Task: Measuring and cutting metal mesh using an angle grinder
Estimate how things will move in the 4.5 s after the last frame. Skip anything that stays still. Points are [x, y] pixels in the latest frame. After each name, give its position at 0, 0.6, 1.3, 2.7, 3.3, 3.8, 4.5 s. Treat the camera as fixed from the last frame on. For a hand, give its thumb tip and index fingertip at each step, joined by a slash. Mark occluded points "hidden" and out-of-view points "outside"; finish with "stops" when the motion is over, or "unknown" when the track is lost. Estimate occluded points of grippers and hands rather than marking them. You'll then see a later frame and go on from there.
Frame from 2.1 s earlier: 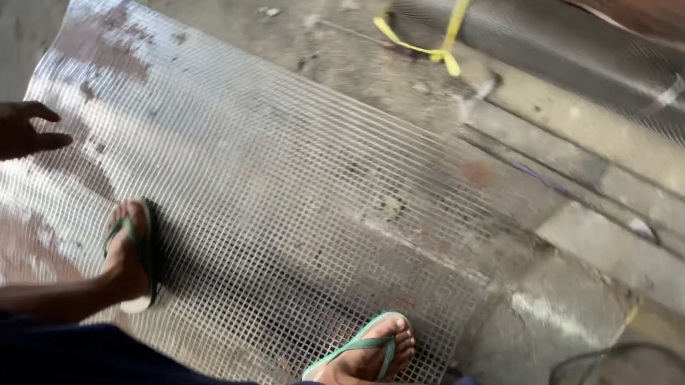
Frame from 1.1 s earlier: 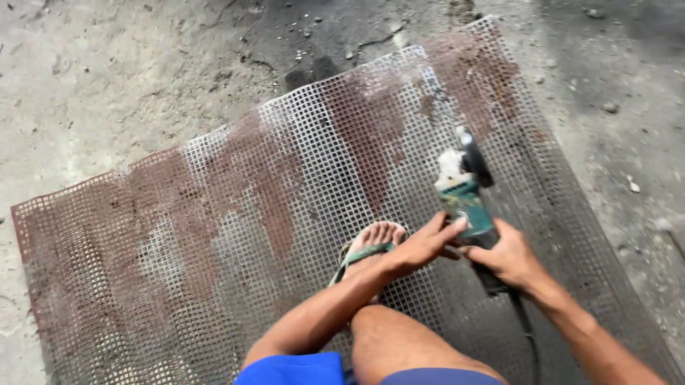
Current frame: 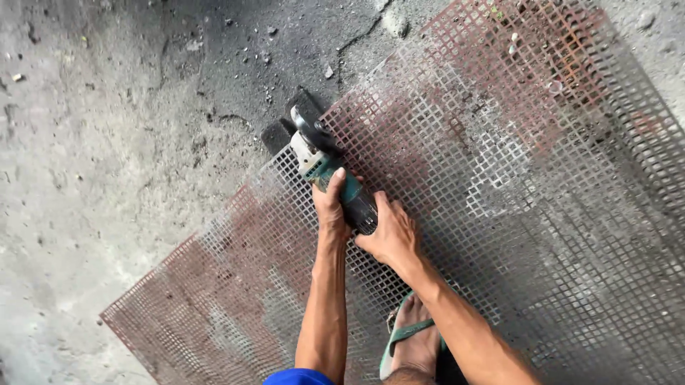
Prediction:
teal and black angle grinder: [334, 176] [340, 163] stops
left hand: [339, 172]/[333, 171] [364, 169]/[331, 164] [370, 167]/[320, 165] [373, 165]/[320, 166] [371, 170]/[323, 163] [368, 171]/[320, 165] [367, 175]/[318, 164]
right hand: [363, 237]/[374, 202] [362, 229]/[372, 198] [360, 223]/[370, 201] [365, 226]/[373, 196] stops

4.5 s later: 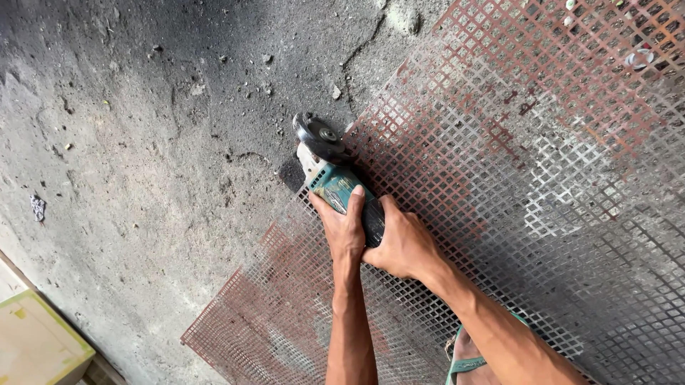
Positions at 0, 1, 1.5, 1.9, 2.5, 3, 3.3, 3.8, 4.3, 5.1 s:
teal and black angle grinder: [336, 182] [337, 184] [339, 186] [340, 187] [340, 188] [342, 189] [343, 191] [344, 194] stops
left hand: [367, 189]/[316, 181] [367, 189]/[315, 185] [370, 189]/[315, 186] [370, 191]/[316, 186] [370, 192]/[318, 186] [372, 194]/[322, 187] [371, 195]/[320, 190] [375, 197]/[321, 192] stops
right hand: [377, 249]/[382, 200] [379, 250]/[378, 208] [381, 251]/[380, 208] [381, 253]/[382, 208] [381, 256]/[382, 216] [379, 257]/[383, 218] [380, 257]/[384, 220] [377, 262]/[384, 223] [383, 261]/[385, 226] [382, 268]/[384, 227]

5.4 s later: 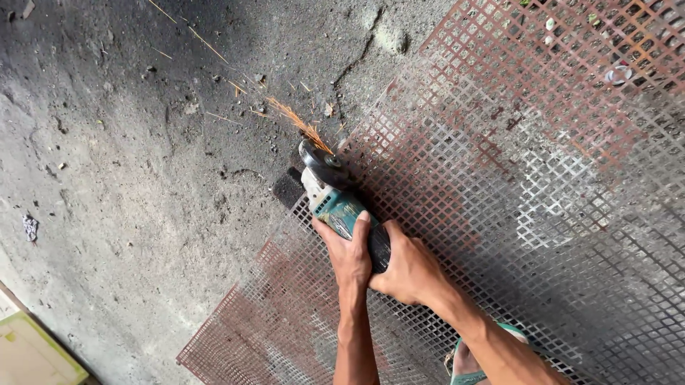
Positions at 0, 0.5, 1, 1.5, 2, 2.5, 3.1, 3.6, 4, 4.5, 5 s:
teal and black angle grinder: [341, 209] [344, 211] [346, 213] [347, 215] [348, 216] [346, 217] [349, 221] [352, 222] [353, 223] stops
left hand: [370, 211]/[321, 205] [373, 215]/[323, 208] [374, 218]/[325, 211] [375, 220]/[326, 212] [376, 221]/[326, 214] [371, 227]/[330, 213] [371, 230]/[332, 216] [375, 233]/[335, 218] [374, 234]/[338, 221] stops
right hand: [382, 276]/[381, 235] [387, 275]/[389, 228] [390, 279]/[390, 229] [389, 283]/[390, 234] [387, 284]/[389, 233] [384, 286]/[385, 240] [385, 289]/[386, 235] [388, 292]/[390, 238] [391, 293]/[390, 231] [392, 296]/[390, 246] [396, 297]/[392, 243]

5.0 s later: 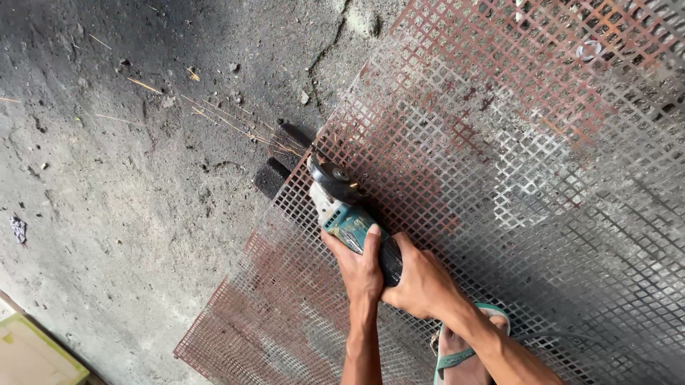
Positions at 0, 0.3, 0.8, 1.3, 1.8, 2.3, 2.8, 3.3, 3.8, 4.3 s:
teal and black angle grinder: [351, 220] [352, 219] [353, 224] [356, 224] [358, 226] [363, 227] stops
left hand: [374, 232]/[333, 217] [376, 232]/[334, 217] [378, 237]/[337, 221] [379, 236]/[336, 220] [382, 239]/[339, 222] [386, 242]/[341, 223] stops
right hand: [395, 291]/[389, 236] [396, 289]/[391, 232] [396, 296]/[392, 247] [398, 294]/[391, 239] [401, 297]/[397, 251] [404, 299]/[399, 250] [403, 300]/[403, 257] stops

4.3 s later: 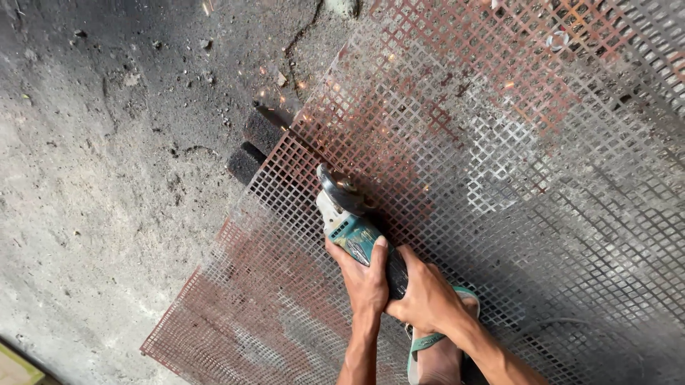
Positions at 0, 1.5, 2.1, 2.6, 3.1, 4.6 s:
teal and black angle grinder: [354, 230] [359, 258] [437, 340] outside hidden outside
left hand: [379, 242]/[332, 224] [387, 242]/[351, 219] [507, 247]/[450, 211] [403, 241]/[365, 210] [364, 193]/[315, 178] [522, 329]/[522, 311]
right hand: [393, 299]/[392, 256] [433, 333]/[406, 254] [535, 350]/[516, 259] [634, 267]/[678, 215] outside outside

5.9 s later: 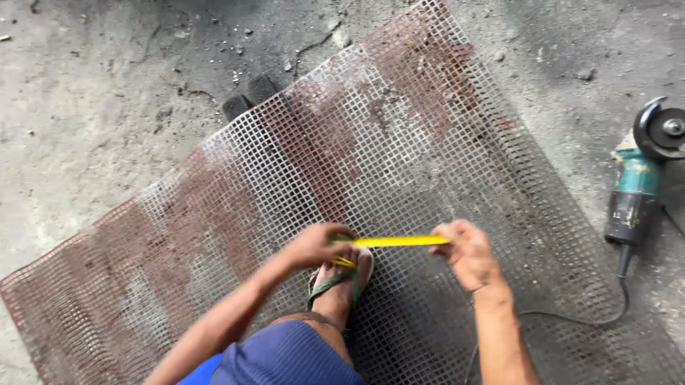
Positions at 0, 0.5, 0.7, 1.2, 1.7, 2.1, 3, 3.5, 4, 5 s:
green tape measure with yellow blade: [339, 242] [255, 143] [260, 139] [265, 137] [270, 132] [272, 137] [270, 133] [276, 132] stops
left hand: [347, 247]/[350, 239] [264, 142]/[260, 145] [268, 135]/[264, 137] [279, 129]/[275, 131] [272, 122]/[275, 131] [272, 126]/[275, 134] [272, 122]/[266, 124] [278, 122]/[270, 123] [282, 119]/[276, 122] [283, 124]/[270, 125]
right hand: [448, 227]/[451, 235] [408, 250]/[417, 232] [389, 260]/[397, 247] [393, 262]/[400, 255] [401, 261]/[406, 255] [403, 261]/[408, 259] [404, 259]/[408, 257] [403, 259]/[406, 256] [406, 253]/[409, 251] [402, 254]/[406, 247]

